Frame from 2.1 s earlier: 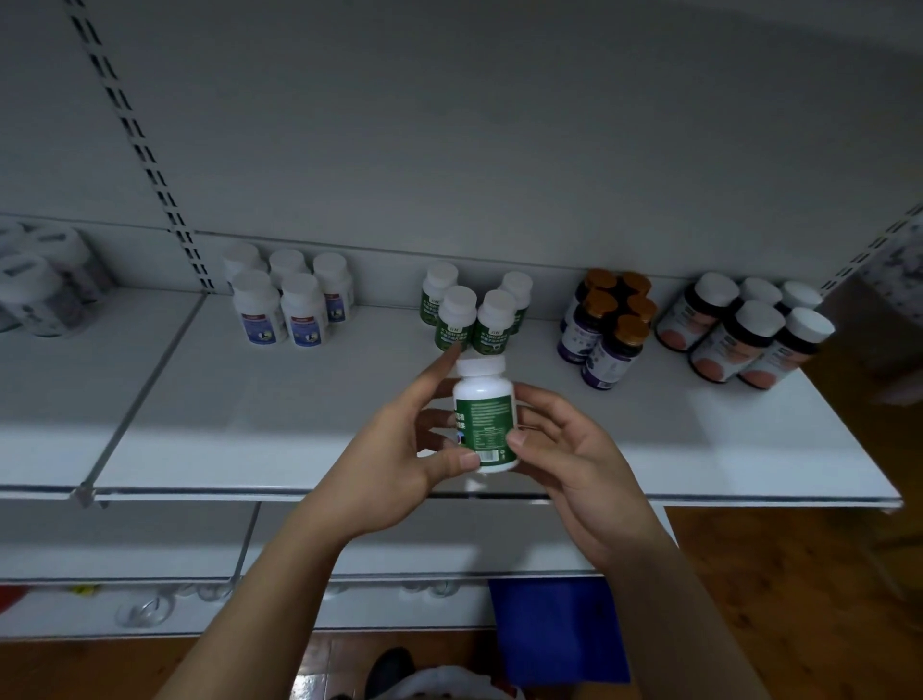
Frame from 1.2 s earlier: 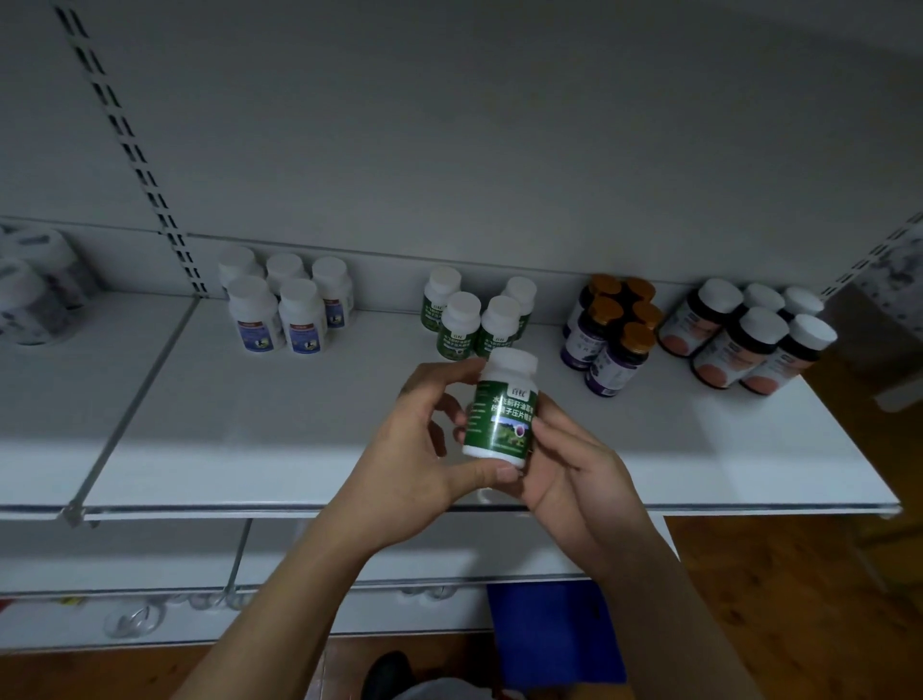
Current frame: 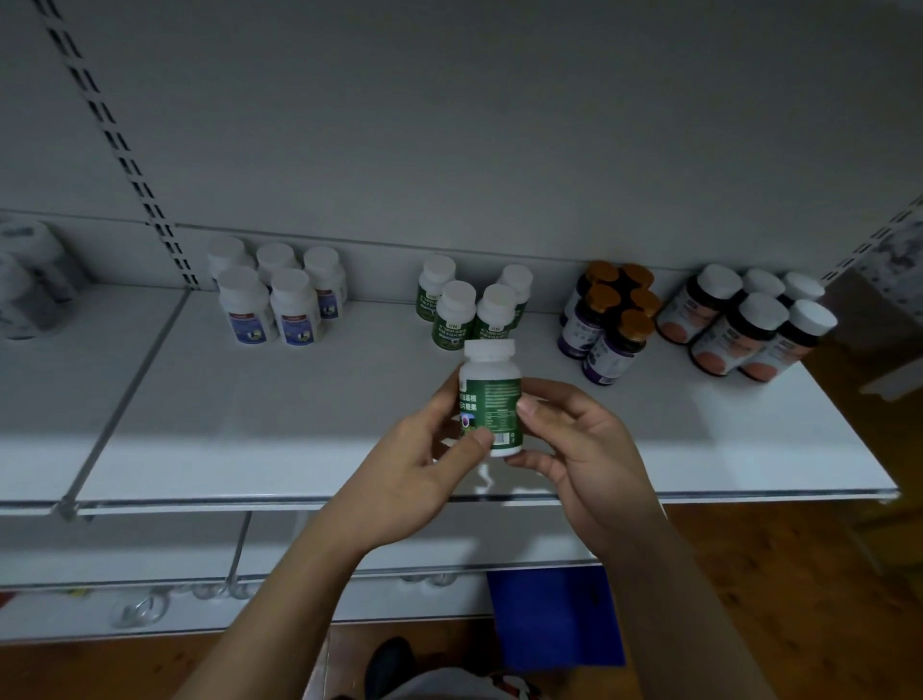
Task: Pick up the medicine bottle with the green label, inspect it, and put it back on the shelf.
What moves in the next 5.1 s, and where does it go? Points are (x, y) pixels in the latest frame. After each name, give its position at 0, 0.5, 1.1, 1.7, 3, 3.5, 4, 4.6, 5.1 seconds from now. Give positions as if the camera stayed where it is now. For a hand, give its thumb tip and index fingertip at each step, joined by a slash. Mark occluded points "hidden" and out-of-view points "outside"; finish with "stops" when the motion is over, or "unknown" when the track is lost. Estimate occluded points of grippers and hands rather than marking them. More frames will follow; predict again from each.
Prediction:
white medicine bottle with green label: (490, 398) (479, 412) (472, 399) (487, 239) hidden (479, 285) stops
white medicine bottle with green label: (434, 287) (434, 287) (434, 287) (434, 287) (416, 283) (506, 345) (738, 458) (799, 464) (795, 476)
left hand: (487, 431)/(493, 367) (492, 451)/(469, 381) (480, 438)/(473, 364) (428, 349)/(397, 295) (390, 367)/(364, 310) (504, 413)/(468, 277) (747, 555)/(757, 357) (814, 558)/(813, 371) (800, 559)/(790, 389)
right hand: (523, 410)/(511, 386) (509, 417)/(510, 384) (473, 382)/(489, 361) (488, 219)/(500, 194) (415, 258)/(441, 249) (520, 295)/(542, 295) (751, 386)/(701, 373) (809, 509)/(720, 420) (810, 518)/(721, 429)

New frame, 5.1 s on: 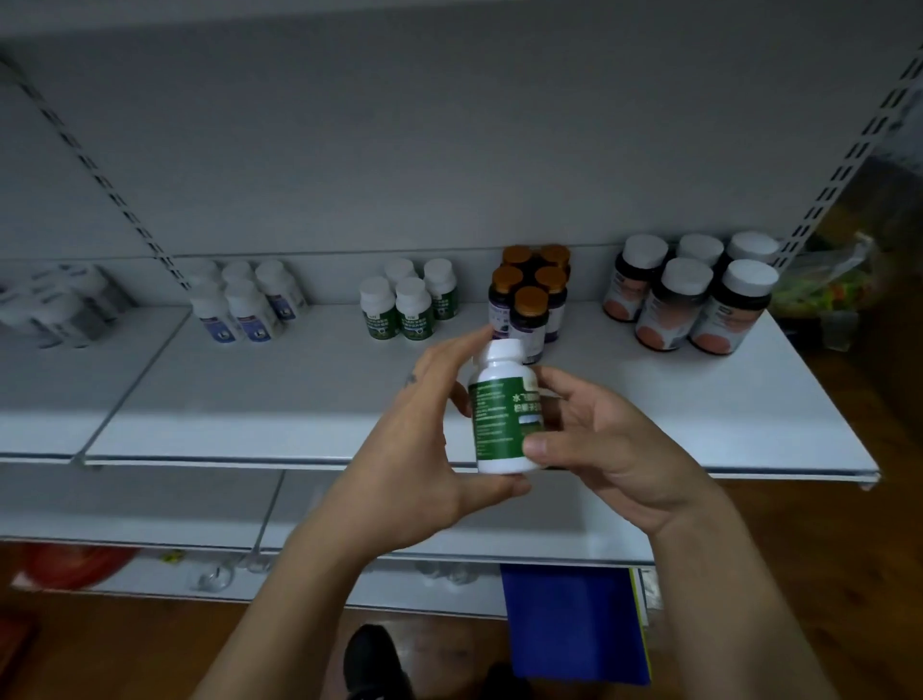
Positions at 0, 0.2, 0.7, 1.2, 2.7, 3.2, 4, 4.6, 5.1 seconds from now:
white medicine bottle with green label: (506, 408) (500, 394) (465, 360) (472, 361) (529, 399) (499, 396) (490, 382) (417, 399) (371, 345)
left hand: (534, 493)/(505, 327) (516, 469)/(496, 317) (476, 429)/(462, 302) (504, 436)/(476, 301) (551, 483)/(515, 319) (533, 463)/(484, 336) (511, 425)/(478, 323) (429, 432)/(420, 358) (369, 387)/(349, 322)
right hand: (518, 447)/(489, 376) (491, 442)/(476, 372) (475, 386)/(457, 340) (482, 377)/(461, 345) (519, 417)/(500, 387) (528, 397)/(484, 384) (511, 391)/(502, 355) (421, 360)/(435, 337) (364, 314)/(383, 292)

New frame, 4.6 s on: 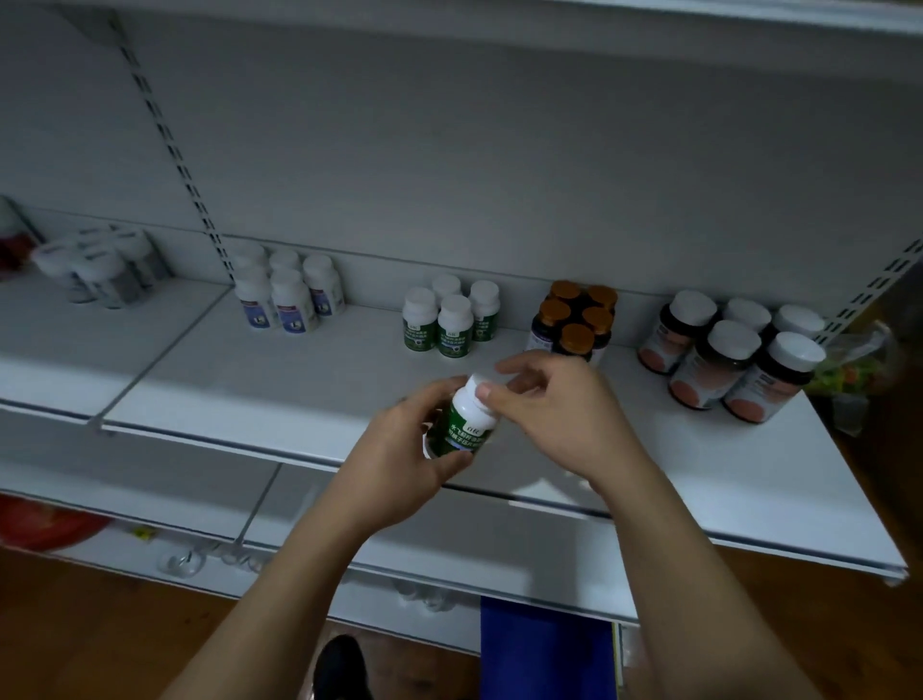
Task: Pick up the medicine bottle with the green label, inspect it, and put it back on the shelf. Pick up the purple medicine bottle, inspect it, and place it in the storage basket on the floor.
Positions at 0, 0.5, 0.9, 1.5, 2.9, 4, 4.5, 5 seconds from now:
white medicine bottle with green label: (464, 420) (425, 359) (390, 247) (404, 298) (413, 288) stops
purple-label medicine bottle with orange cap: (571, 348) (571, 348) (571, 348) (571, 348) (551, 361) (576, 432) (670, 484) (667, 480)
left hand: (469, 455)/(473, 379) (413, 399)/(402, 330) (350, 347)/(343, 308) (332, 344)/(337, 308) (420, 358)/(429, 325) (603, 499)/(581, 372) (733, 596)/(708, 396) (738, 604)/(699, 385)
right hand: (479, 382)/(491, 360) (422, 326)/(442, 307) (390, 223)/(402, 210) (403, 275)/(420, 269) (523, 297)/(534, 294) (574, 414)/(581, 408) (716, 444)/(652, 455) (719, 483)/(650, 438)

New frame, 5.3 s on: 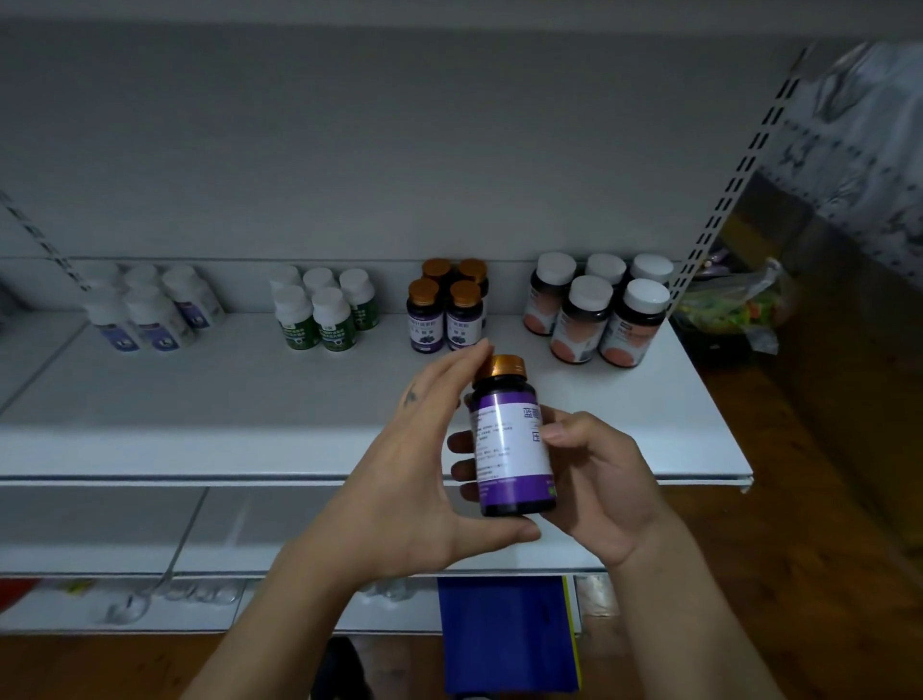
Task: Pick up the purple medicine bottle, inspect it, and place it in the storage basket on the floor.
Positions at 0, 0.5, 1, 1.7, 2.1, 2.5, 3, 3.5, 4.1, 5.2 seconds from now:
purple-label medicine bottle with orange cap: (511, 436) (528, 453) (524, 447) (497, 478) (481, 466) (497, 462) (503, 453) (506, 454) (499, 456) (512, 449)
left hand: (538, 541)/(498, 342) (568, 556)/(520, 350) (544, 539)/(505, 341) (523, 561)/(492, 364) (514, 560)/(469, 370) (521, 554)/(486, 370) (526, 550)/(479, 342) (514, 536)/(499, 366) (514, 539)/(494, 370) (481, 431)/(490, 359)
right hand: (530, 436)/(463, 403) (531, 443)/(456, 419) (549, 451)/(493, 403) (509, 497)/(473, 419) (512, 446)/(459, 426) (522, 456)/(470, 423) (521, 476)/(480, 424) (502, 429)/(483, 418) (518, 416)/(479, 410) (525, 442)/(496, 410)

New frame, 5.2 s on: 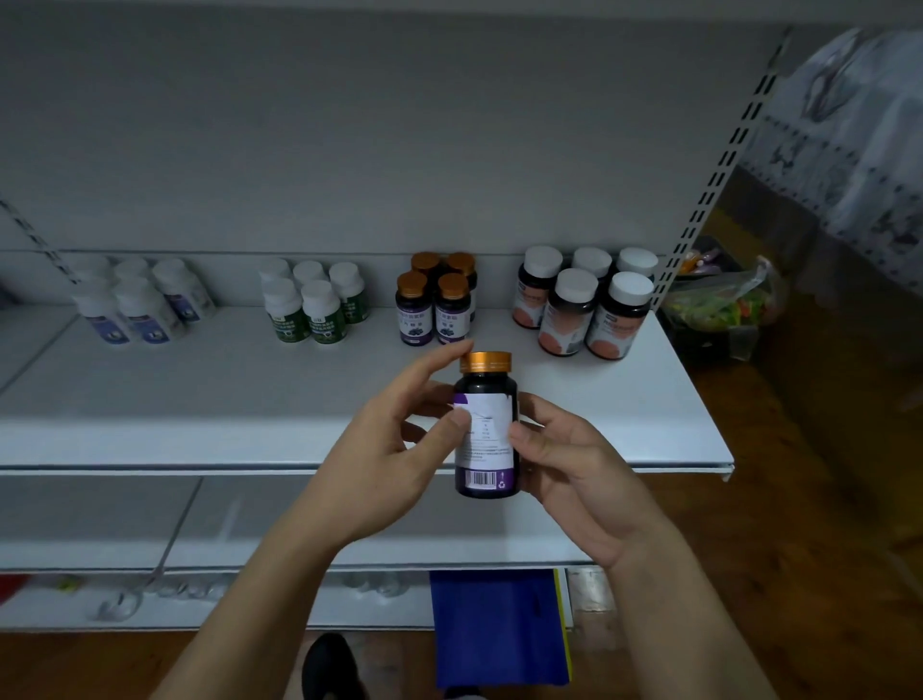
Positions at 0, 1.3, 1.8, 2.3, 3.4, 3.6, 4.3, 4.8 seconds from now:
purple-label medicine bottle with orange cap: (486, 424) (486, 432) (500, 426) (492, 438) (453, 468) (457, 468) (489, 473) (510, 458)
left hand: (461, 412)/(470, 344) (488, 444)/(471, 364) (524, 502)/(472, 345) (515, 535)/(476, 346) (481, 558)/(456, 376) (491, 558)/(450, 360) (529, 574)/(479, 384) (490, 515)/(491, 437)
right hand: (504, 424)/(477, 395) (510, 428)/(469, 413) (509, 420)/(472, 406) (490, 446)/(460, 430) (458, 472)/(429, 435) (446, 487)/(437, 430) (493, 491)/(478, 440) (484, 490)/(513, 428)

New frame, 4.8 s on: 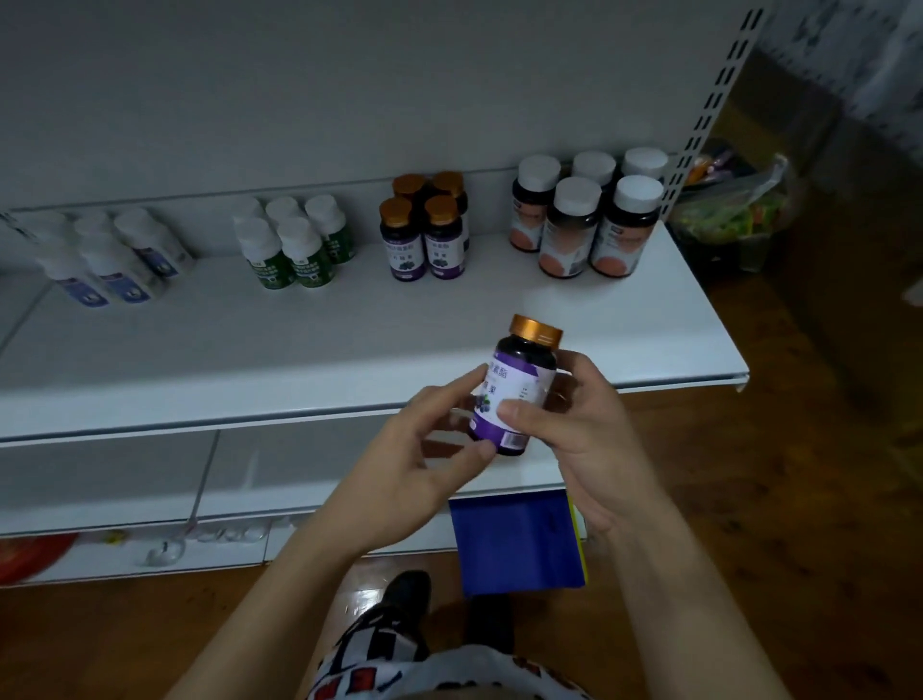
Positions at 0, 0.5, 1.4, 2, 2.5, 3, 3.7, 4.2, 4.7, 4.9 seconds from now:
purple-label medicine bottle with orange cap: (515, 385) (407, 388) outside hidden hidden outside outside outside outside hidden
left hand: (497, 444)/(493, 366) (445, 445)/(447, 378) outside outside unknown
right hand: (489, 419)/(516, 355) (492, 371)/(473, 364) outside unknown

